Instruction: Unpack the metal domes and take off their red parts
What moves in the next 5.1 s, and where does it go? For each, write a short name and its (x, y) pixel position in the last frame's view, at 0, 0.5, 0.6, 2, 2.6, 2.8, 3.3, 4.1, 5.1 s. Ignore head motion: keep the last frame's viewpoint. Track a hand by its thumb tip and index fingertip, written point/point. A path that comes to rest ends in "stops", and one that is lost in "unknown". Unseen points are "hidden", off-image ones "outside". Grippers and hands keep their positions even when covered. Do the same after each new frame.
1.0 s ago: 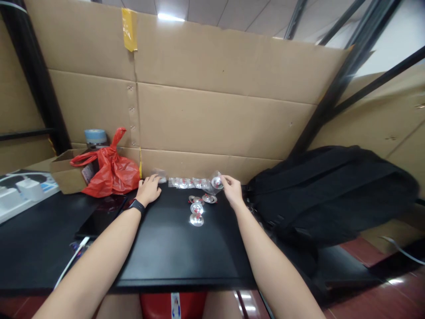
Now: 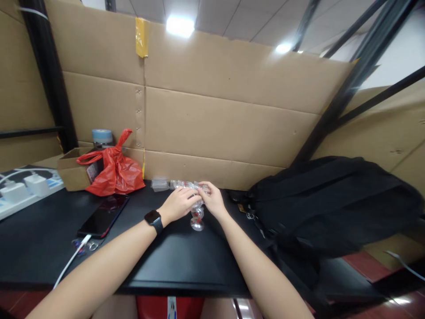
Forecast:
clear plastic bag: (193, 189) (162, 181) (161, 181) hidden hidden hidden hidden hidden hidden
clear plastic bag: hidden hidden hidden (207, 188) (207, 189) (208, 189) (211, 183) (194, 187) (161, 181)
left hand: (193, 204)/(201, 200) (161, 183)/(165, 180) (162, 187)/(165, 184) (165, 189)/(167, 183) (164, 190)/(166, 183) (164, 190)/(165, 183) (164, 189)/(164, 182) (191, 203)/(199, 199) (166, 189)/(167, 187)
right hand: (198, 189)/(198, 186) (201, 189)/(200, 186) (201, 189)/(200, 187) (197, 192)/(196, 193) (200, 194)/(198, 196) (201, 193)/(199, 197) (217, 184)/(215, 179) (197, 192)/(197, 190) (202, 192)/(200, 191)

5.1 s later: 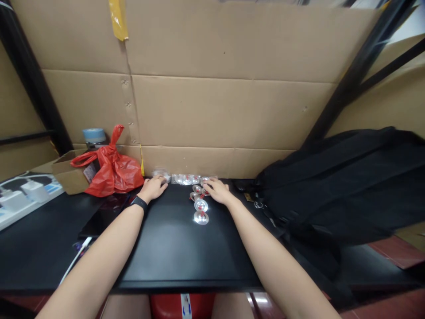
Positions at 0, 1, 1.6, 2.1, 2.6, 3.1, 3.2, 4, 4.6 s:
left hand: (167, 184)/(168, 182) (164, 185)/(166, 175) (169, 184)/(172, 178) (170, 185)/(173, 180) (170, 185)/(174, 180) (180, 196)/(195, 193) (183, 195)/(189, 195) stops
right hand: (205, 185)/(203, 184) (212, 186)/(203, 180) (195, 190)/(194, 186) (203, 187)/(200, 190) (201, 188)/(199, 191) (209, 196)/(205, 189) (212, 201)/(205, 192) (213, 186)/(210, 178) (213, 180)/(214, 178)

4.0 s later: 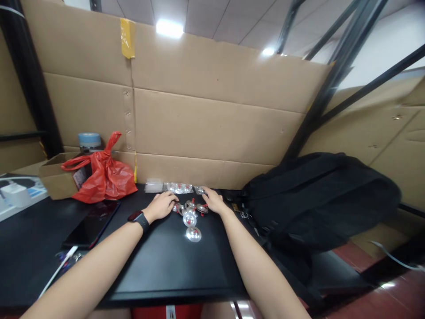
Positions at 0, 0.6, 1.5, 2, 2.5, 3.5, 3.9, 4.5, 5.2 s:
clear plastic bag: (200, 190) (203, 188) (196, 189) (195, 195) (197, 192) (196, 191) (179, 191) (155, 184) hidden
left hand: (174, 202)/(179, 202) (175, 203)/(181, 202) (175, 203)/(181, 201) (175, 203)/(181, 201) (175, 203)/(181, 200) (188, 203)/(195, 198) (184, 201)/(184, 204) (154, 188)/(158, 188) (160, 192)/(159, 188)
right hand: (204, 195)/(201, 188) (204, 189)/(206, 188) (196, 192)/(196, 186) (201, 183)/(197, 186) (203, 182)/(199, 185) (193, 193)/(193, 185) (192, 194)/(192, 186) (197, 193)/(197, 189) (191, 194)/(187, 197)

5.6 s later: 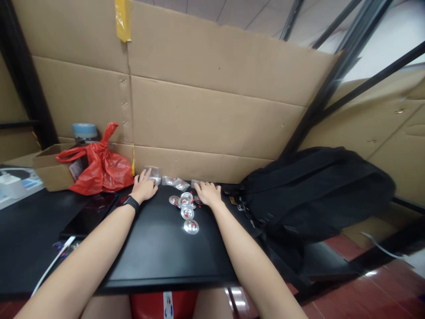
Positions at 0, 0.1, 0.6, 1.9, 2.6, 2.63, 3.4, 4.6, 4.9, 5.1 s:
clear plastic bag: (196, 184) (199, 184) (209, 185) (197, 187) (194, 184) (194, 184) (158, 173) hidden hidden hidden
clear plastic bag: (180, 184) (180, 184) (180, 184) (180, 184) (180, 184) (180, 184) (180, 184) (198, 183) (200, 183) (204, 184)
left hand: (157, 186)/(155, 184) (157, 186)/(155, 182) (153, 186)/(153, 176) (154, 185)/(156, 173) (183, 201)/(195, 190) (185, 202)/(197, 192) (162, 183)/(164, 184) (158, 186)/(163, 180) (167, 192)/(173, 184) (168, 192)/(173, 182)
right hand: (195, 184)/(197, 185) (199, 185)/(199, 183) (211, 192)/(211, 186) (203, 178)/(199, 180) (201, 174)/(197, 181) (200, 175)/(196, 181) (186, 186)/(184, 186) (201, 184)/(200, 185) (199, 183)/(197, 184) (202, 184)/(202, 187)

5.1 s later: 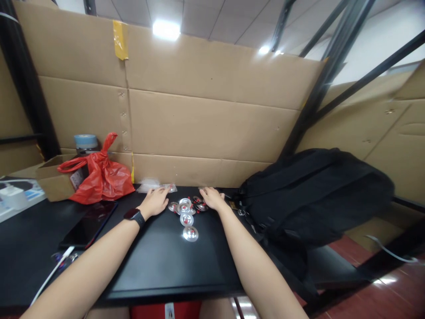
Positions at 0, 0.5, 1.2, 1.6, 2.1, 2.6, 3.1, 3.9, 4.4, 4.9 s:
clear plastic bag: (201, 190) (207, 190) (201, 189) (194, 188) (196, 185) (180, 205) (187, 207) (183, 193) (181, 191) (167, 185)
clear plastic bag: (171, 188) (172, 194) (176, 198) (175, 199) (169, 189) (172, 207) (181, 206) (180, 196) (179, 194) (164, 187)
left hand: (167, 199)/(172, 189) (170, 200)/(173, 193) (173, 187)/(172, 190) (175, 186)/(175, 186) (168, 179)/(167, 179) (177, 189)/(177, 188) (184, 198)/(178, 185) (137, 198)/(146, 193) (154, 195)/(156, 189) (155, 195)/(157, 191)
right hand: (201, 190)/(201, 193) (209, 193)/(208, 189) (208, 179)/(207, 180) (204, 177)/(203, 178) (204, 176)/(203, 180) (181, 190)/(180, 189) (185, 190)/(189, 183) (185, 196)/(187, 193) (186, 195)/(186, 192) (172, 188)/(176, 179)

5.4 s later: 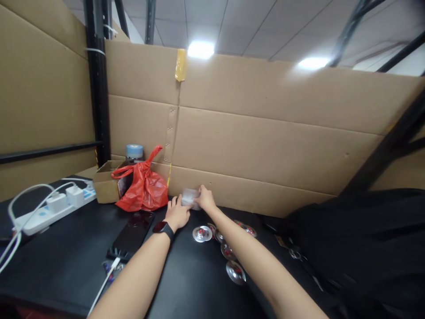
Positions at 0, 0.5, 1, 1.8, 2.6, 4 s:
shiny metal dome: (202, 234) (202, 234) (199, 233) (216, 217) (251, 219) hidden
shiny metal dome: hidden hidden hidden (211, 253) (211, 253) (231, 215)
small red plastic part: hidden hidden hidden hidden (197, 245) (205, 214)
left hand: (189, 212)/(192, 207) (191, 213)/(193, 206) (190, 212)/(192, 205) (222, 219)/(218, 220) (201, 235)/(198, 233) (204, 213)/(206, 210)
right hand: (196, 201)/(198, 193) (197, 200)/(200, 191) (201, 240)/(196, 233) (222, 221)/(221, 211) (248, 221)/(247, 217) (225, 218)/(225, 211)

